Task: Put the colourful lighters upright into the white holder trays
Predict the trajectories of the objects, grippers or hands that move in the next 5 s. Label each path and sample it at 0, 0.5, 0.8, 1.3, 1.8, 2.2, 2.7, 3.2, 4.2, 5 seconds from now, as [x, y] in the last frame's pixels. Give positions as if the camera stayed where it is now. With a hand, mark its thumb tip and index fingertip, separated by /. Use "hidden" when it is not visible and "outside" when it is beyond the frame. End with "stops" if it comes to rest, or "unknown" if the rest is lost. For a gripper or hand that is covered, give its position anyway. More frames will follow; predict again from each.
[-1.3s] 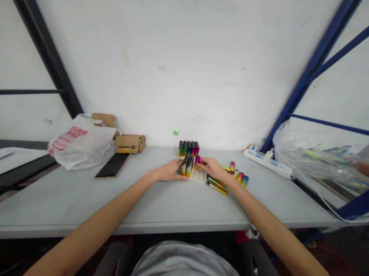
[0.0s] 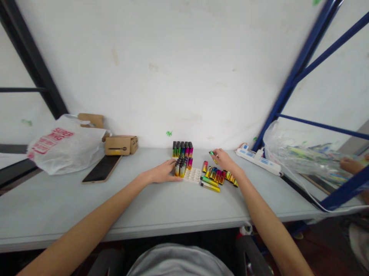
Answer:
green and gold lighter: [213, 154] [216, 145] [210, 154] [204, 158] [198, 158] [191, 166] stops
red and gold lighter: [205, 166] [205, 166] [205, 166] hidden hidden hidden hidden [205, 167] [202, 157] [204, 158]
right hand: [210, 157]/[213, 158] [213, 143]/[210, 149] [204, 150]/[210, 160] [198, 156]/[205, 163] [194, 158]/[198, 164] [191, 165]/[196, 170] [189, 167]/[193, 168] [204, 160]/[206, 163] [200, 160]/[198, 155] [197, 156]/[204, 164]

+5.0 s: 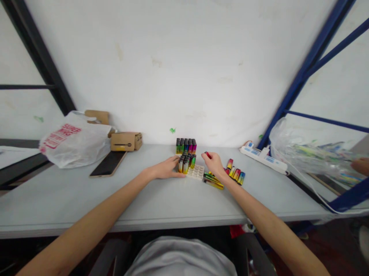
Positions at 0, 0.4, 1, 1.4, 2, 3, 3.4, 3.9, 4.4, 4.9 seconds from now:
red and gold lighter: [208, 155] [204, 155] [195, 163] stops
silver and gold lighter: hidden hidden hidden hidden [212, 167] [210, 155] [206, 154] [208, 155] [206, 154] [194, 166]
right hand: [201, 152]/[208, 161] [198, 153]/[201, 161] [193, 163]/[199, 169] [191, 168]/[198, 170] [209, 164]/[212, 162] [202, 158]/[201, 156] [201, 154]/[201, 157] [204, 154]/[210, 162] [201, 153]/[203, 159] [194, 167]/[198, 171]

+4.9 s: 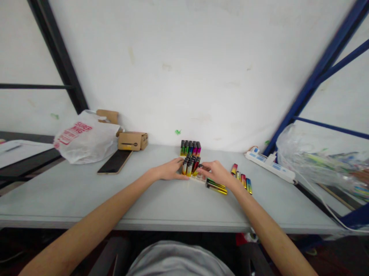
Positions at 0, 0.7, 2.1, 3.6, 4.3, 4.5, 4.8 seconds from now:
blue and gold lighter: [223, 178] [223, 178] [215, 160] [203, 169] [200, 170] stops
right hand: [198, 169]/[202, 174] [218, 168]/[220, 167] [208, 157]/[214, 166] [196, 169]/[202, 175] stops

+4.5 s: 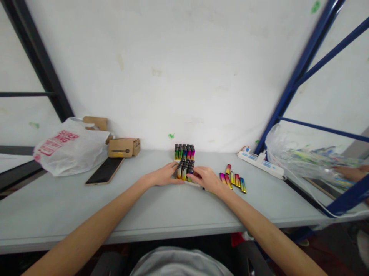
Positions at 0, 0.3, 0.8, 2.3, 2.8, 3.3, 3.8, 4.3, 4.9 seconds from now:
green and gold lighter: hidden hidden hidden [208, 160] [208, 163] [206, 162] [200, 164] [198, 166] [197, 167]
right hand: [187, 176]/[195, 179] [188, 174]/[196, 179] [188, 174]/[195, 179] [206, 162]/[204, 164] [200, 160]/[208, 168] [200, 160]/[205, 167] [199, 162]/[203, 169] [196, 167]/[200, 171] [206, 186]/[208, 182]

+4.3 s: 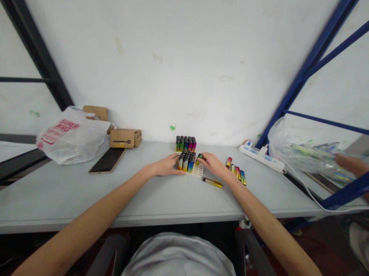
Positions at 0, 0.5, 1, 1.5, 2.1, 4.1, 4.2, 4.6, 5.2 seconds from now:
silver and gold lighter: [213, 182] [214, 182] [210, 148] [209, 151] [209, 155] [198, 161] stops
red and gold lighter: [229, 163] [229, 163] [229, 163] [229, 163] [229, 163] hidden hidden [212, 160] [213, 153]
magenta and gold lighter: [223, 170] [223, 170] [223, 170] hidden hidden hidden hidden [207, 169] [207, 169]
pink-red and gold lighter: [228, 172] [228, 172] [228, 172] hidden hidden hidden hidden [212, 170] [212, 170]
right hand: [197, 159]/[201, 163] [207, 178]/[209, 174] [205, 149]/[206, 149] [204, 149]/[206, 159] [203, 153]/[209, 161] unknown

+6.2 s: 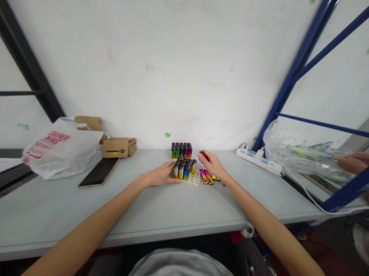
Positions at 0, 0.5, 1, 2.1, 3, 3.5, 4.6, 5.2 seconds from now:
red and gold lighter: [205, 156] [206, 160] [205, 159] [193, 170] stops
magenta and gold lighter: [204, 176] [204, 176] [204, 176] [204, 176] [206, 168] [206, 153] [205, 159] [197, 171]
right hand: [199, 155]/[202, 162] [198, 157]/[204, 166] [197, 158]/[203, 165] [197, 164]/[203, 173] [204, 170]/[210, 173] [203, 154]/[203, 154] [198, 159]/[201, 164] [193, 173]/[198, 176]

